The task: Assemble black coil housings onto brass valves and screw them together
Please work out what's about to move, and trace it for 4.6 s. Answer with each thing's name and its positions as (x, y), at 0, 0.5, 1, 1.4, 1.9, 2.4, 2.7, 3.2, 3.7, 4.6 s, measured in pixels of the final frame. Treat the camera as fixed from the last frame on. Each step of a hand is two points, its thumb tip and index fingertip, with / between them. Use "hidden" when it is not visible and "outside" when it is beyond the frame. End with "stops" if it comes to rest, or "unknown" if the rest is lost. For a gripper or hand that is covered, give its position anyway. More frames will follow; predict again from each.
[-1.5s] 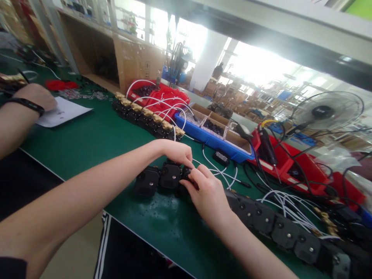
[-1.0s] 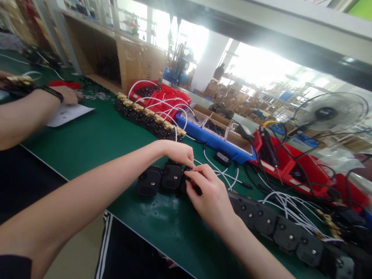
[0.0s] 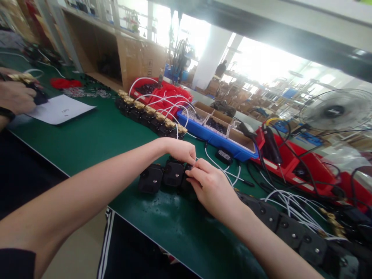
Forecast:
left hand: (195, 167)/(184, 168) (194, 170)/(186, 168) (197, 169)/(183, 165) (199, 169)/(184, 167) (199, 168)/(184, 166) (197, 167)/(185, 167) (196, 166)/(185, 167) (195, 168)/(184, 168) (213, 146)/(199, 171) (206, 211)/(193, 206)
right hand: (190, 175)/(187, 177) (192, 176)/(190, 181) (188, 176)/(190, 177) (188, 175)/(193, 182) (191, 175)/(191, 176) (191, 177)/(186, 178) (193, 176)/(186, 180) (190, 177)/(185, 177) (227, 203)/(222, 193) (225, 239)/(217, 232)

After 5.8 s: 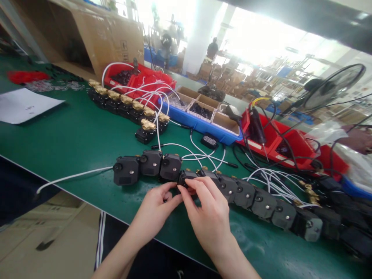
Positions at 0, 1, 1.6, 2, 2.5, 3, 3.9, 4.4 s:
left hand: (185, 194)/(181, 190) (187, 195)/(185, 193) (187, 196)/(185, 194) (186, 197)/(184, 191) (187, 196)/(183, 193) (189, 196)/(182, 195) (177, 200)/(173, 209) (193, 206)/(190, 221)
right hand: (185, 188)/(184, 184) (186, 186)/(184, 190) (185, 187)/(182, 190) (186, 189)/(184, 190) (185, 187)/(186, 193) (184, 187)/(186, 197) (195, 224)/(190, 222) (191, 237)/(183, 244)

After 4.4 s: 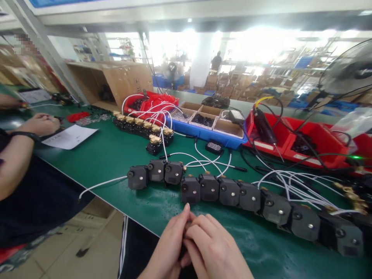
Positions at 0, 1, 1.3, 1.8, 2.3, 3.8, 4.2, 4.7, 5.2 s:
small black round cap: hidden (218, 231) (215, 238) (211, 191) (204, 182) stops
left hand: (191, 204)/(193, 222) (198, 170)/(207, 163) (199, 177)/(214, 172) (201, 181)/(211, 178) stops
right hand: (193, 236)/(184, 240) (221, 234)/(212, 228) (222, 244)/(210, 235) (214, 196)/(211, 191) (207, 187)/(206, 187) (205, 187)/(205, 190) (207, 187)/(204, 187) (208, 190)/(204, 179) (209, 189)/(206, 186)

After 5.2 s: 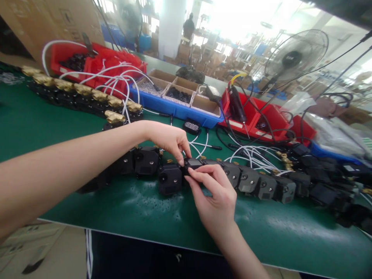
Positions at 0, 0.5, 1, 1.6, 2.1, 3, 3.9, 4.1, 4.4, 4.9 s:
small black round cap: hidden hidden hidden hidden (216, 213) (208, 171) stops
handful of small black caps: hidden hidden hidden (217, 236) hidden hidden hidden hidden hidden (223, 151)
left hand: (184, 168)/(190, 163) (185, 170)/(190, 164) (229, 164)/(207, 193) (249, 199)/(229, 229) (207, 160)/(206, 152) (215, 168)/(211, 166) (214, 167)/(210, 166) (214, 167)/(210, 166) (213, 168)/(210, 167) (253, 125)/(241, 155)
right hand: (192, 176)/(188, 174) (192, 176)/(186, 174) (219, 210)/(221, 200) (229, 226)/(228, 230) (222, 216)/(214, 211) (216, 174)/(213, 170) (215, 175)/(211, 173) (216, 174)/(212, 172) (212, 175)/(210, 173) (255, 179)/(261, 165)

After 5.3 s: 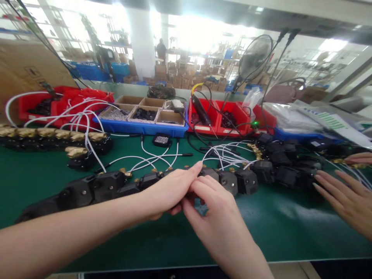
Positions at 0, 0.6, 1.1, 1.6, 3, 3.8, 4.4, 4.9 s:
small black round cap: hidden (197, 215) (195, 212) (193, 209) (186, 181) stops
small black round cap: hidden hidden hidden hidden hidden hidden (233, 215) (225, 219)
left hand: (206, 161)/(194, 197) (178, 167)/(185, 160) (186, 178)/(194, 172) (189, 178)/(194, 174) (188, 178)/(193, 175) (229, 191)/(224, 229) (240, 189)/(228, 224) (202, 167)/(202, 163)
right hand: (185, 197)/(179, 198) (201, 217)/(195, 211) (197, 211)/(190, 215) (197, 210)/(190, 207) (189, 184)/(188, 181) (210, 234)/(216, 247) (230, 217)/(227, 222) (228, 223)/(221, 216)

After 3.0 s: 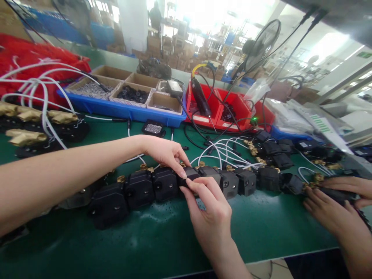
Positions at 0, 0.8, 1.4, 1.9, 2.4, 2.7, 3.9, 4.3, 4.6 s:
small black round cap: hidden hidden (237, 226) (220, 220) (213, 182) (209, 180) hidden hidden hidden
handful of small black caps: hidden hidden (219, 246) hidden hidden hidden hidden hidden (230, 235)
left hand: (186, 180)/(189, 173) (237, 202)/(225, 241) (252, 201)/(231, 238) (202, 167)/(200, 160) (204, 180)/(213, 171) (206, 182)/(213, 172) (241, 178)/(245, 221) (235, 196)/(241, 225) (251, 195)/(241, 230)
right hand: (187, 187)/(185, 184) (211, 250)/(220, 270) (235, 230)/(230, 235) (223, 224)/(216, 217) (219, 188)/(214, 181) (214, 185)/(212, 182) unknown

